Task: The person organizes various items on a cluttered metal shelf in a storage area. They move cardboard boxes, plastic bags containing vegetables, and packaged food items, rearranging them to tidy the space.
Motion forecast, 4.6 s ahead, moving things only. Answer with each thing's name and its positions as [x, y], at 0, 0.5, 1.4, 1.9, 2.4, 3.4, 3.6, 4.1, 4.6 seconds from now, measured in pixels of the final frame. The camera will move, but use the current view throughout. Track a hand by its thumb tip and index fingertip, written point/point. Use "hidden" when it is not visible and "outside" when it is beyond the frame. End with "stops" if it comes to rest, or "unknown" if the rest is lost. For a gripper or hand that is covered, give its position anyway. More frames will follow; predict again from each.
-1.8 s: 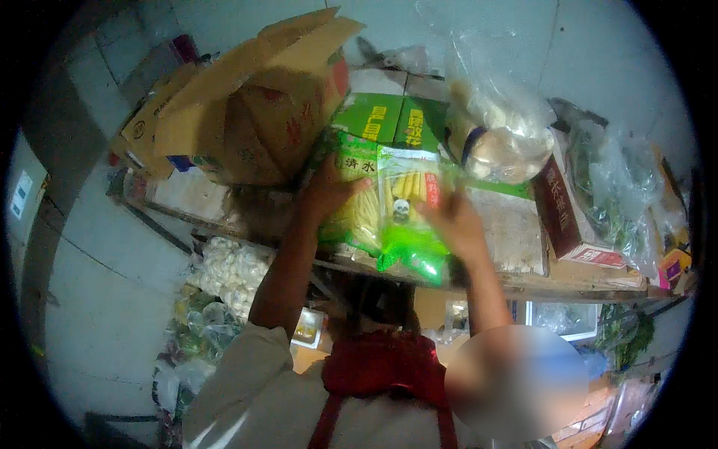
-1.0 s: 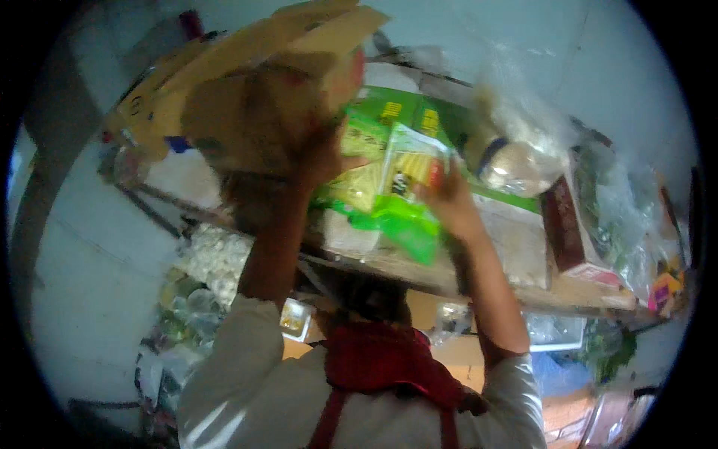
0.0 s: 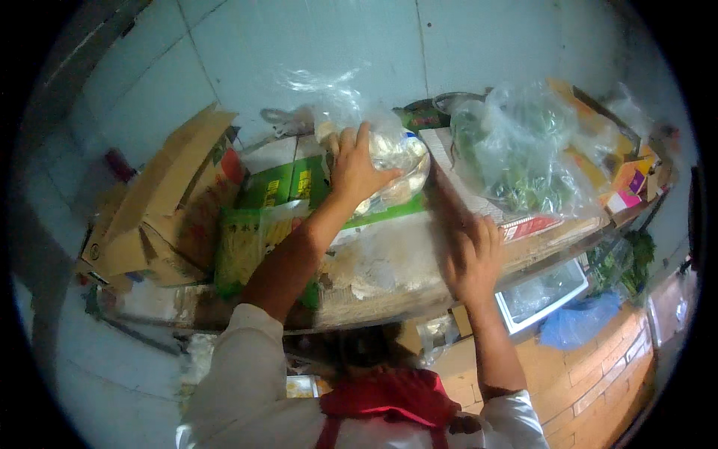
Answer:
crumpled plastic bag with red print: [296, 120] [296, 120] [302, 118] [288, 111] [387, 48] [564, 355] [539, 363] hidden hidden
white and red patterned cardboard box: [488, 196] [480, 197] [487, 212] stops
left hand: [392, 170]/[364, 129] [409, 150]/[377, 128] [292, 128]/[288, 127] [265, 104]/[262, 103] [353, 100]/[354, 84] [429, 353]/[432, 342] [470, 347]/[469, 339] [539, 344]/[535, 336] [524, 298]/[529, 293]
right hand: [453, 256]/[460, 231] [455, 255]/[459, 238] [462, 255]/[476, 235] [465, 259]/[473, 235] [459, 268]/[494, 236] [568, 355]/[567, 346] [544, 379]/[555, 362] [669, 310]/[673, 290] [558, 376]/[553, 367]

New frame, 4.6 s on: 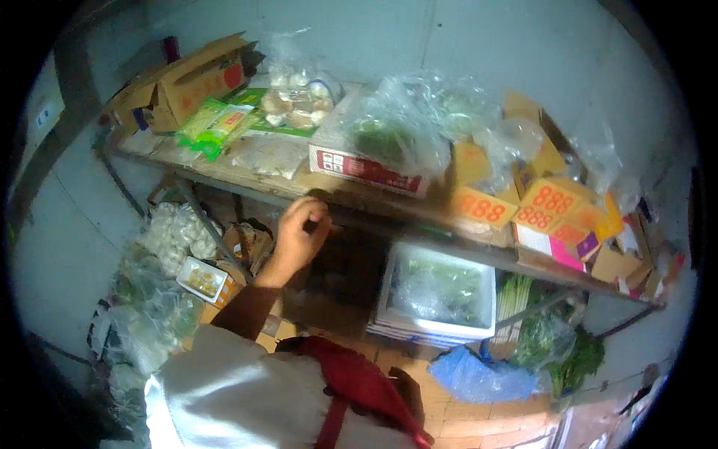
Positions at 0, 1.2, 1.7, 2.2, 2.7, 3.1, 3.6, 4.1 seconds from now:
large clear bag of green vegetables: [387, 132] [409, 119] [418, 118] [373, 130] [333, 119] [217, 117] [227, 121] [214, 125]
round clear bag of leafy greens: [460, 107] [460, 107] [460, 107] [460, 107] [460, 107] [453, 106] [426, 116] [415, 118]
left hand: [323, 218]/[322, 210] [315, 187]/[316, 151] [315, 187]/[313, 154] [366, 115]/[367, 80] [276, 71]/[285, 59] [176, 62]/[184, 57] [214, 74]/[206, 65] [225, 78]/[196, 67]
right hand: [388, 383]/[391, 372] [427, 128]/[432, 141] [439, 138]/[435, 150] [326, 167]/[329, 152] [399, 169]/[429, 152] [443, 124]/[462, 103] [388, 155]/[392, 145] [380, 161]/[394, 151]

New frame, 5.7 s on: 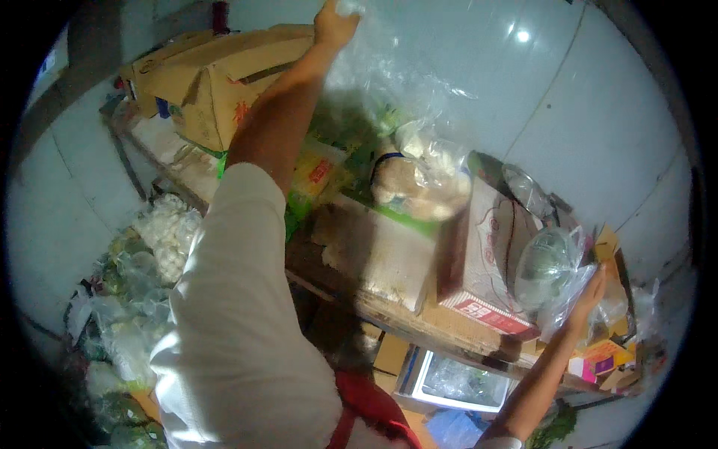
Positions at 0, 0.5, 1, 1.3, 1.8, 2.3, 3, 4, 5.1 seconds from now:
large clear bag of green vegetables: [361, 95] [344, 108] [354, 107] stops
round clear bag of leafy greens: [552, 272] [527, 253] [527, 263] [430, 253] [347, 213] [369, 221] [363, 221] stops
white and red patterned cardboard box: [494, 256] [494, 256] [494, 256] [494, 256] [494, 256] [504, 260] [506, 263] [506, 265] [495, 261]
left hand: [351, 9]/[340, 1] [350, 52]/[338, 32] [362, 267]/[382, 192] [395, 305]/[372, 211] [335, 249]/[322, 212] [350, 265]/[301, 205] [454, 270]/[451, 235] [461, 278]/[468, 267] [452, 303]/[453, 279]
right hand: [601, 269]/[596, 259] [569, 226]/[564, 243] [578, 231]/[579, 240] [406, 201]/[422, 199] [476, 273]/[507, 257] [488, 271]/[507, 274] [491, 290]/[502, 272] [534, 307]/[544, 302] [519, 312]/[525, 306]

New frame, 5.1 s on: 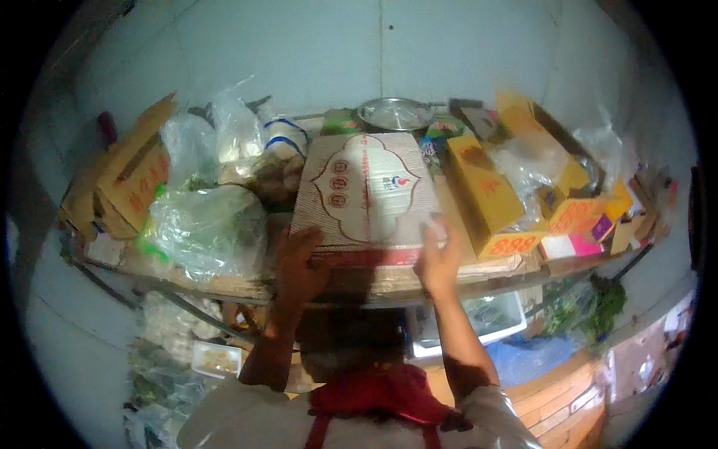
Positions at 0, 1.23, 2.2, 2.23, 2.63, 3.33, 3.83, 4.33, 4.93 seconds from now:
white and red patterned cardboard box: [366, 196] [355, 221] stops
steel bowl: [395, 114] [379, 124] [366, 139] [363, 168] [389, 196] [393, 202] [403, 207] stops
clear bag of pale yellow vegetables: [395, 113] [378, 124] [359, 143] [361, 171] [390, 201] [379, 205] [414, 200] [422, 202] [416, 206]
wire skimmer ladle: hidden [398, 111] [387, 115] [392, 140] [412, 141] [359, 160] [458, 12] [482, 16] [481, 20]
left hand: [336, 257]/[319, 236] [354, 124]/[349, 127] [302, 150]/[304, 152] [293, 167]/[296, 167] [319, 189]/[321, 177] [318, 200]/[318, 177] [324, 218]/[320, 195] [325, 227]/[322, 197] [324, 226]/[322, 203]
right hand: [428, 231]/[434, 221] [407, 266]/[423, 232] [467, 207]/[496, 159] [468, 199]/[493, 146] [493, 187]/[494, 174] [381, 226]/[400, 170] [481, 130]/[485, 101] [495, 132]/[494, 108] [490, 133]/[488, 109]

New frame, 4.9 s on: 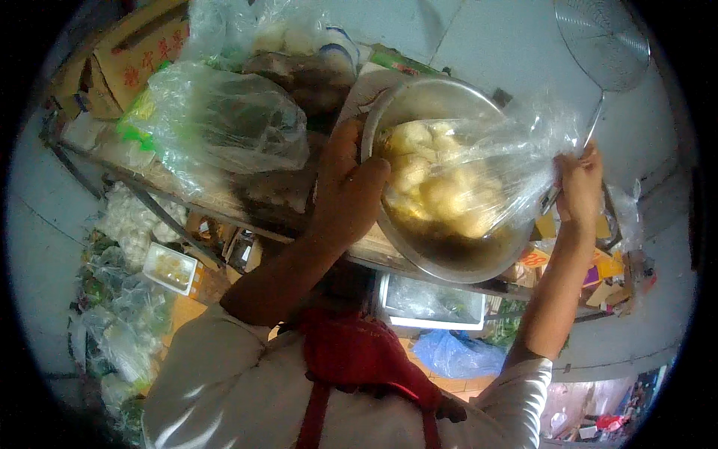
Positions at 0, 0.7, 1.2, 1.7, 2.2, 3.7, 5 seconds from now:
steel bowl: [449, 180] [398, 151] [411, 101] [454, 84] [481, 99] [470, 92] [470, 92]
clear bag of pale yellow vegetables: [449, 177] [421, 120] [432, 78] [468, 74] [487, 77] [478, 88] [478, 88]
wire skimmer ladle: [604, 58] [641, 188] [594, 267] [561, 311] [608, 256] [475, 28] [526, 109]
yellow 888 cardboard box: [522, 204] [522, 204] [522, 204] [522, 204] [522, 204] [522, 204] [526, 230]
clear plastic bag with dark produce: [573, 199] [573, 199] [573, 199] [573, 199] [573, 199] [573, 199] [553, 197]
left hand: [377, 165]/[381, 137] [360, 123]/[353, 111] [389, 86]/[380, 88] [457, 71]/[448, 71] [485, 107]/[478, 98] [422, 44]/[417, 39] [507, 203]/[530, 169]
right hand: [559, 151]/[566, 128] [564, 251]/[569, 238] [525, 329]/[529, 323] [495, 368]/[503, 362] [534, 343]/[533, 336] [436, 342]/[452, 338] [534, 227]/[571, 210]

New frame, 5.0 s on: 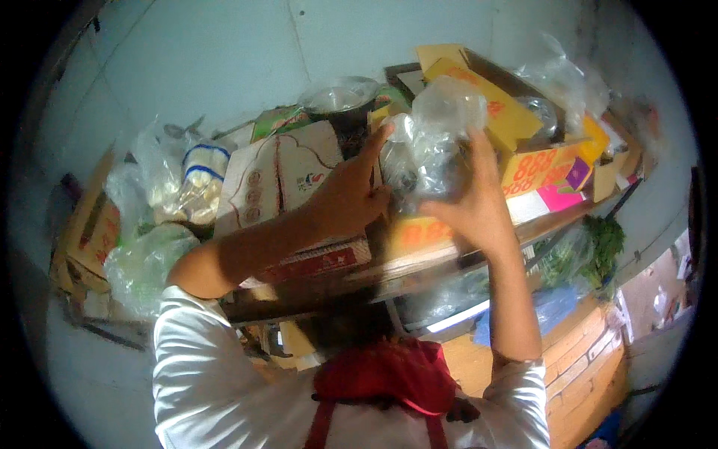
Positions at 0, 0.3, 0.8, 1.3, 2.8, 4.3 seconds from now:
yellow 888 cardboard box: [421, 202] [418, 194] [402, 200] [396, 198] [435, 187] [442, 195]
clear plastic bag with dark produce: [432, 144] [440, 141] [454, 122] [458, 107] [397, 160] [397, 160]
yellow 888 cardboard box with raised flaps: [514, 121] [514, 121] [514, 121] [514, 121] [514, 121] [485, 135]
left hand: [385, 190]/[387, 138] [380, 189]/[386, 173] [382, 194]/[384, 193] [382, 201]/[379, 195] [359, 216]/[352, 191] [477, 217]/[453, 205]
right hand: [435, 191]/[467, 138] [454, 151]/[460, 132] [483, 121]/[486, 110] [499, 88]/[499, 81] [469, 246]/[488, 214] [534, 190]/[541, 155]

